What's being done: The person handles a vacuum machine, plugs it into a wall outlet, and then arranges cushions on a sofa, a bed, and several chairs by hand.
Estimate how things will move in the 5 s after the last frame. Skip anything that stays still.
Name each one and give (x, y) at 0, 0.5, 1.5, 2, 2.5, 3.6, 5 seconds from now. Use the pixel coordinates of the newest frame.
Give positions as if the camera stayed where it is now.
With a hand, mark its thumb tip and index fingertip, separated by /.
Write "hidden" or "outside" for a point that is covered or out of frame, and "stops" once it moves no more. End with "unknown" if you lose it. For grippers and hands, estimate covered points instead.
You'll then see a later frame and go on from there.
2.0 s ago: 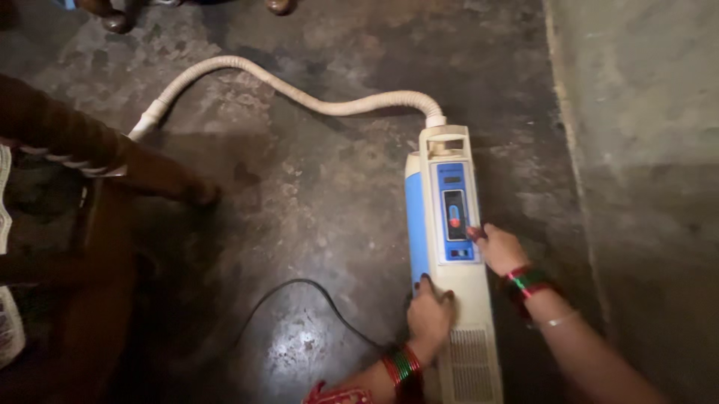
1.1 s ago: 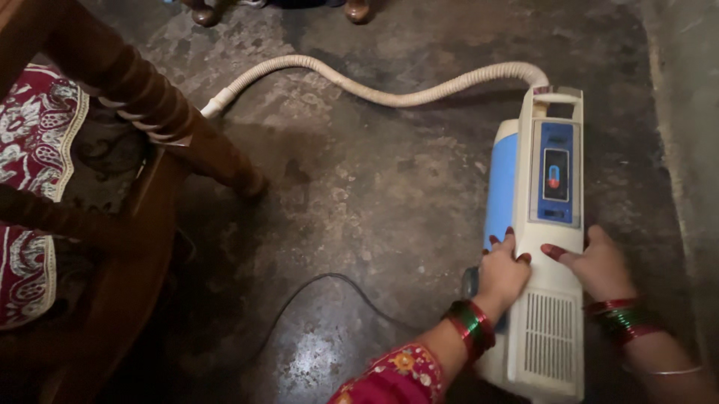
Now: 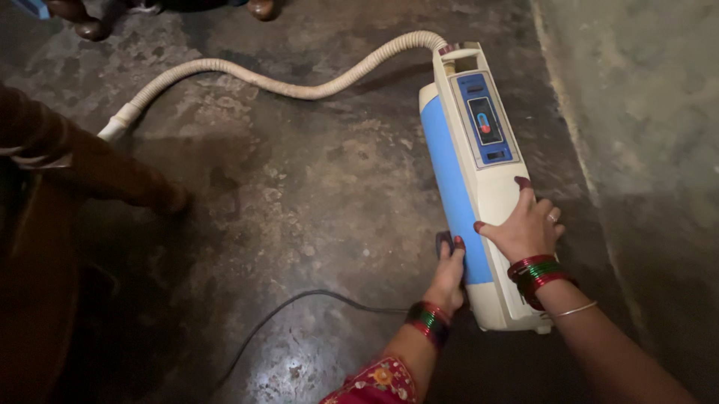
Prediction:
blue and cream vacuum cleaner: (485, 191) (495, 194) (489, 164) (497, 172) (503, 180) stops
left hand: (460, 238)/(449, 236) (479, 236)/(467, 234) (503, 230)/(480, 200) (488, 245)/(477, 227) (426, 220)/(423, 218) (416, 237)/(415, 237) (175, 244)/(159, 230)
right hand: (476, 228)/(524, 181) (493, 234)/(540, 203) (499, 204)/(558, 184) (500, 239)/(533, 198) (452, 283)/(450, 284) (451, 269)/(450, 268) (210, 225)/(204, 209)

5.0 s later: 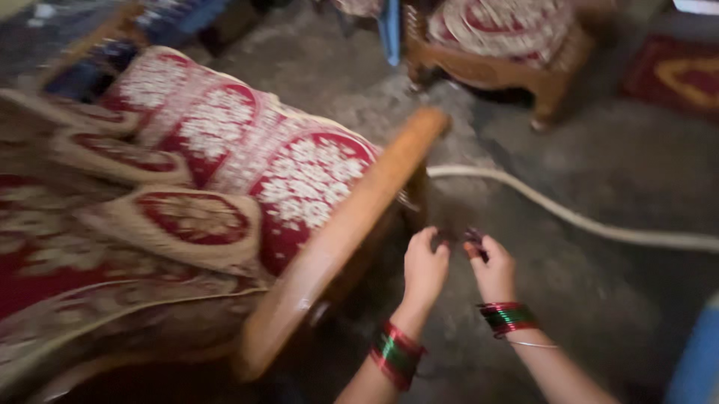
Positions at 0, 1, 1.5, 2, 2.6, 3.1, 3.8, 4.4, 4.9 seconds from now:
left hand: (443, 245)/(435, 229) (208, 200)/(190, 192) (57, 232)/(33, 217) outside outside outside outside outside outside
right hand: (468, 246)/(470, 231) outside outside unknown

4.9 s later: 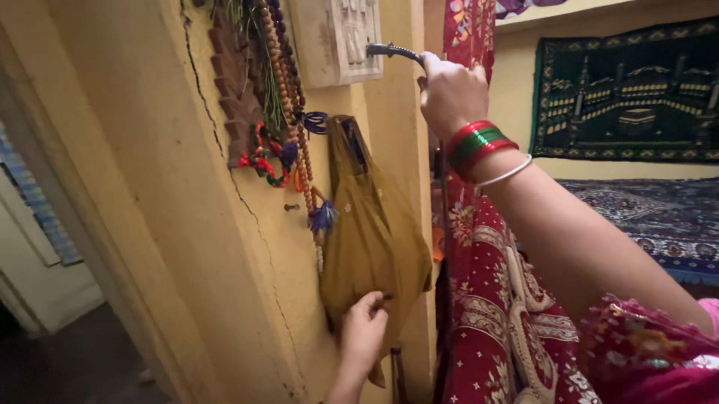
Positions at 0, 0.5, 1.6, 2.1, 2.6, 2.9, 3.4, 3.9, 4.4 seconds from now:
black power plug with cord: (382, 49) (399, 55) hidden hidden hidden hidden hidden hidden hidden
left hand: (381, 309)/(382, 294) (416, 319)/(414, 302) outside/(619, 402) outside outside outside unknown
right hand: (422, 78)/(424, 58) (462, 129)/(474, 116) outside outside outside unknown

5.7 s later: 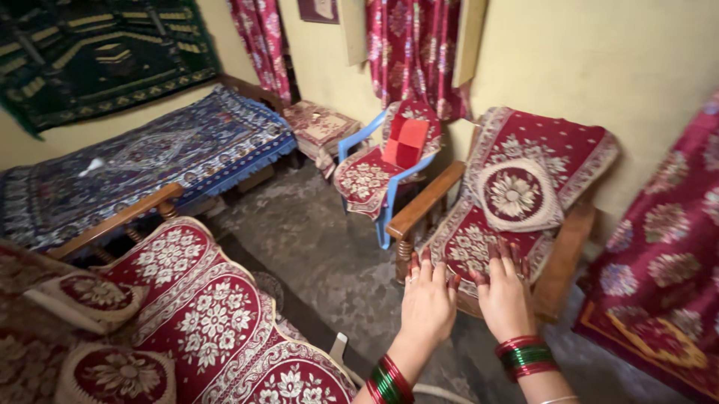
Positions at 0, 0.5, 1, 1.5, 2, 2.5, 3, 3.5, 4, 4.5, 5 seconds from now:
left hand: (457, 278)/(442, 261) (426, 228)/(411, 220) (393, 204)/(378, 199) (334, 201)/(317, 199) (294, 190)/(278, 190) (260, 164)/(245, 164) (247, 142)/(231, 143) (199, 140)/(183, 145) (141, 142)/(125, 147) (94, 158)/(80, 166) (57, 158)/(41, 166)
right hand: (475, 270)/(492, 244) (447, 225)/(456, 207) (412, 206)/(418, 184) (354, 194)/(353, 172) (312, 185)/(306, 163) (271, 154)/(261, 139) (261, 139)/(251, 126) (212, 131)/(202, 118) (157, 131)/(147, 118) (104, 134)/(87, 123) (62, 151)/(43, 146)

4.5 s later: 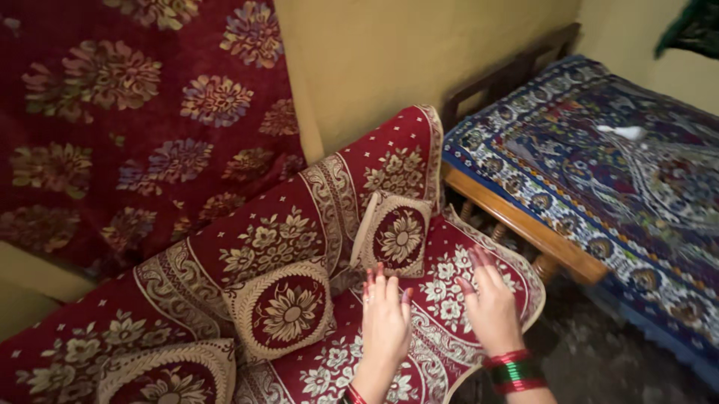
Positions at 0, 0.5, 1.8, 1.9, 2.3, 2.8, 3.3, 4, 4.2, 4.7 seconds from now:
maroon and cream flower cushion: (394, 235) (394, 235) (394, 235) (394, 235) (394, 235) (378, 237) (378, 243) (389, 250) (394, 245) (406, 208)
left hand: (406, 288)/(392, 274) (402, 241)/(387, 231) (376, 187)/(356, 183) (377, 188)/(358, 187) (378, 196)/(359, 199) (376, 193)/(358, 195) (375, 195)/(357, 199) (376, 198)/(354, 198) (380, 196)/(358, 196) (373, 202)/(367, 213)
right hand: (462, 279)/(472, 250) (429, 233)/(429, 210) (382, 184)/(378, 166) (382, 185)/(375, 169) (379, 202)/(368, 193) (375, 214)/(366, 209) (373, 220)/(362, 208) (398, 221)/(389, 222) (398, 220)/(391, 215) (415, 165)/(414, 152)

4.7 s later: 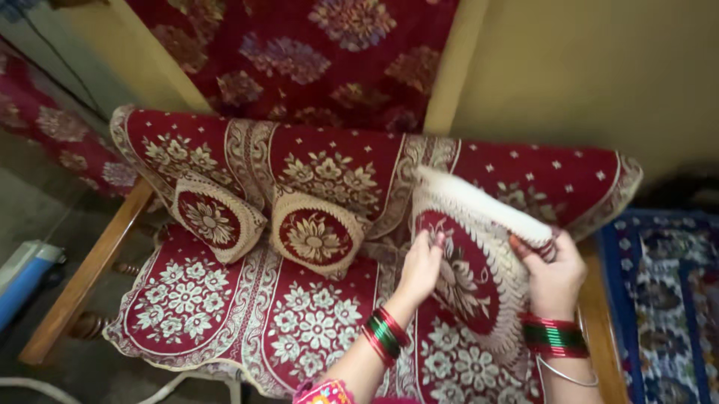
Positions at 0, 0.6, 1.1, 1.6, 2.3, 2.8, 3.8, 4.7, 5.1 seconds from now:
maroon and cream flower cushion: (472, 269) (462, 308) (491, 320) (512, 326) outside outside outside outside outside
left hand: (440, 235)/(431, 237) (366, 260)/(377, 277) (375, 264)/(395, 258) (385, 248)/(423, 251) (464, 245)/(501, 243) (604, 273)/(605, 266) outside outside outside
right hand: (516, 240)/(530, 224) (605, 316)/(619, 301) outside/(718, 338) outside/(697, 367) outside outside outside outside outside

